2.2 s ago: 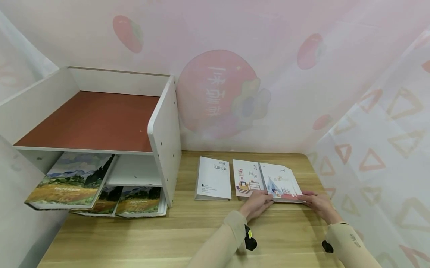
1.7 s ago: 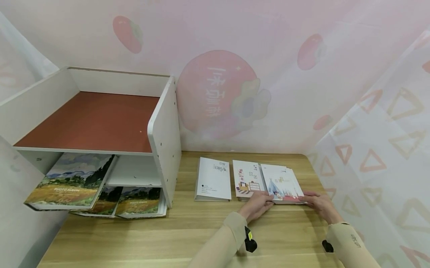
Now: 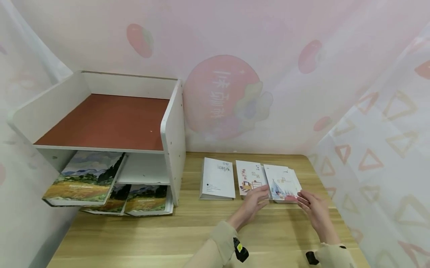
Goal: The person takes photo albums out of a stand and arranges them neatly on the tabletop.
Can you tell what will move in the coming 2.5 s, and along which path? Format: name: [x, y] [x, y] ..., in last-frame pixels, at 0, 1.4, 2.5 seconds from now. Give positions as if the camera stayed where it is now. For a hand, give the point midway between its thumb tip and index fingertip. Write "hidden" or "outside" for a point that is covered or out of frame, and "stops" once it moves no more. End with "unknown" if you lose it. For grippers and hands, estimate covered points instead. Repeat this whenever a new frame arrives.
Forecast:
left hand: [262, 188] [221, 190] [159, 200]
right hand: [296, 190] [257, 205] [216, 205]

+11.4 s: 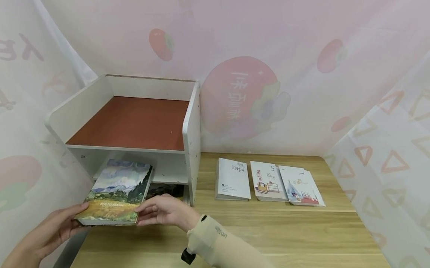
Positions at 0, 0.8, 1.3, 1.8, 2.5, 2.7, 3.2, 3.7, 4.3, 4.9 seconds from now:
photo album with wheat field painting cover: [118, 191] [119, 203] [119, 208] [126, 219] [155, 222] [164, 220] [183, 221] [197, 221] [207, 220] [220, 217]
left hand: [86, 205] [89, 218] [92, 225] [91, 236] [122, 236] [132, 234] [151, 235] [169, 239] [180, 236] [194, 233]
right hand: [132, 209] [135, 220] [138, 226] [147, 237] [174, 240] [183, 238] [201, 238] [216, 234] [225, 231] [235, 230]

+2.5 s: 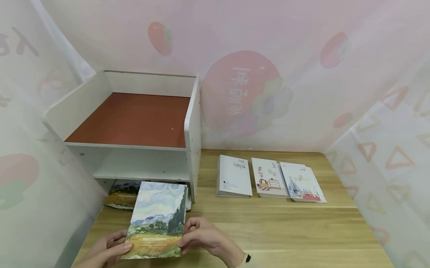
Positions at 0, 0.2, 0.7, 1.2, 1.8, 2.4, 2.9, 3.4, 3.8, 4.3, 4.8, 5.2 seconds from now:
photo album with wheat field painting cover: [157, 220] [166, 218] [185, 219] [199, 219] [209, 217] [222, 215] [232, 210] [244, 211] [250, 212] [258, 216] [262, 216] [270, 218]
left hand: [124, 234] [134, 232] [153, 233] [171, 236] [182, 233] [196, 231] [209, 227] [222, 227] [230, 229] [239, 232] [244, 233] [251, 234]
right hand: [176, 238] [186, 236] [203, 236] [218, 232] [227, 229] [238, 228] [247, 224] [258, 224] [266, 226] [272, 229] [276, 229] [284, 232]

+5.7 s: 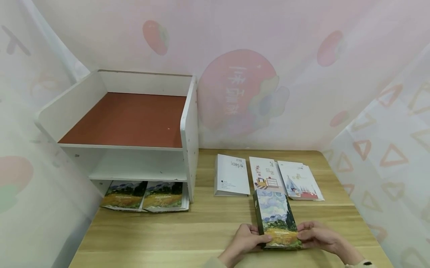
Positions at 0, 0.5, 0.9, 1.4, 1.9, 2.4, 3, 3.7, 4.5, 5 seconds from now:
photo album with wheat field painting cover: [277, 218] [282, 218] [286, 220] [288, 221] [293, 222] [296, 222] [305, 222] [312, 222] [319, 223] [320, 223]
left hand: [259, 233] [265, 233] [269, 234] [272, 236] [276, 234] [283, 237] [290, 237] [296, 235] [297, 231] [282, 225]
right hand: [291, 232] [296, 232] [301, 234] [302, 235] [308, 236] [312, 236] [319, 235] [328, 235] [332, 234] [332, 217]

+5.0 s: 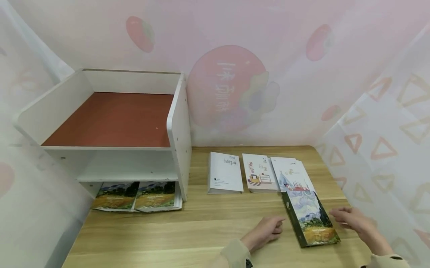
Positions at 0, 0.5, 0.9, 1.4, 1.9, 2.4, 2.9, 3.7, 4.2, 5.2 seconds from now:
left hand: [274, 220] [261, 207] [243, 203] [219, 202] [196, 204] [169, 210] [142, 209] [133, 202] [136, 202] [132, 203]
right hand: [324, 211] [306, 199] [283, 201] [252, 205] [228, 205] [205, 204] [193, 204] [181, 200] [178, 201] [172, 201]

